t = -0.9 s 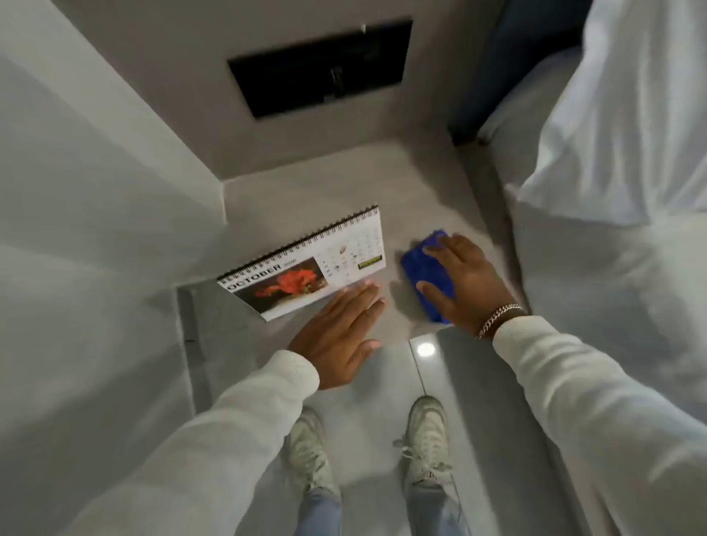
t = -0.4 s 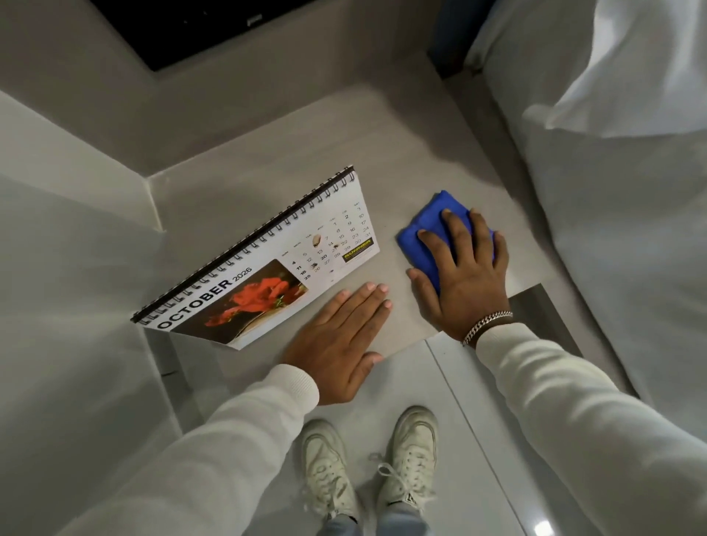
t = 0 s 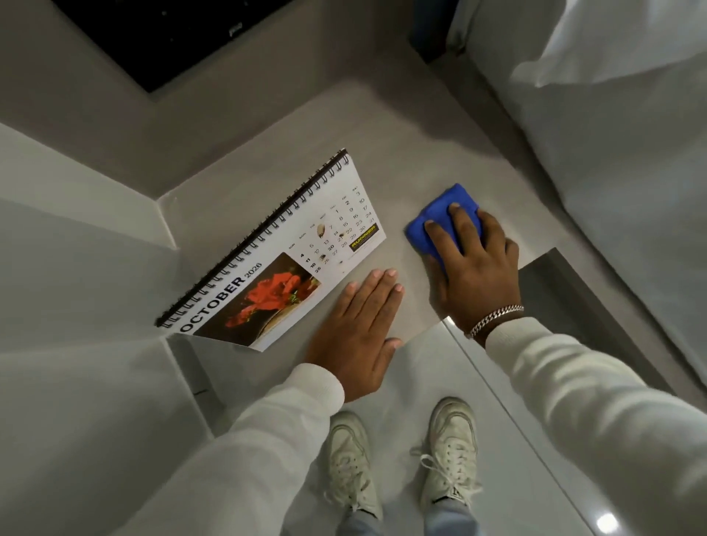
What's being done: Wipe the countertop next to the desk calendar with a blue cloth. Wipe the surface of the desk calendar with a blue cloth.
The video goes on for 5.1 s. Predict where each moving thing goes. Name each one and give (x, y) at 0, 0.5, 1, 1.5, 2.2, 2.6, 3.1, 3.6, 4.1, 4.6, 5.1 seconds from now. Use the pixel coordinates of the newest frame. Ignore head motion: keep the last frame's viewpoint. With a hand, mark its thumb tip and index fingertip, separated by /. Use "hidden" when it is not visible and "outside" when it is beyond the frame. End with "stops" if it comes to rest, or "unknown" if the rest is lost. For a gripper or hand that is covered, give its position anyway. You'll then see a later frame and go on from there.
blue cloth: (444, 224) (430, 289) (377, 298) (307, 313) (324, 288) (295, 309) (307, 284) (342, 237) (319, 262) (361, 253) (470, 184)
left hand: (396, 338)/(393, 286) (282, 285)/(273, 197) (284, 311)/(295, 206) (284, 307)/(293, 200) (286, 303)/(293, 200) (285, 302)/(294, 201) (285, 305)/(294, 205) (283, 306)/(294, 203) (283, 308)/(294, 204) (284, 309)/(295, 207) (289, 274)/(253, 185)
right hand: (429, 261)/(435, 225) (436, 334)/(419, 295) (371, 284)/(388, 256) (304, 299)/(327, 274) (319, 277)/(347, 254) (283, 306)/(314, 276) (294, 281)/(328, 258) (331, 237)/(362, 217) (293, 272)/(327, 241) (347, 247)/(373, 225) (451, 222)/(446, 188)

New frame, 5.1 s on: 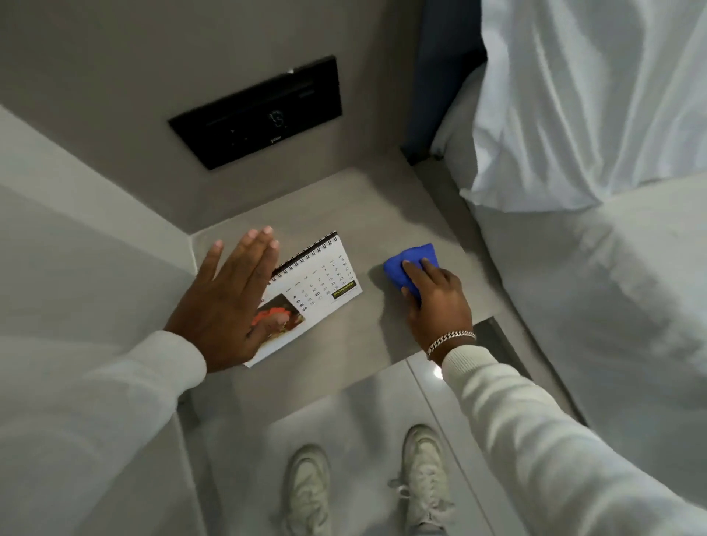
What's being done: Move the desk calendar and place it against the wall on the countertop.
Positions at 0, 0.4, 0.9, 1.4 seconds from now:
blue cloth: (412, 269) (410, 286) (378, 304) (378, 304)
spiral-bound desk calendar: (293, 295) (293, 295) (270, 305) (250, 264)
left hand: (283, 311)/(270, 247) (289, 309)/(250, 256) (172, 335)/(178, 332) (132, 278)/(184, 270)
right hand: (408, 289)/(408, 263) (378, 321)/(405, 272) (334, 245)/(350, 229) (333, 233)/(332, 196)

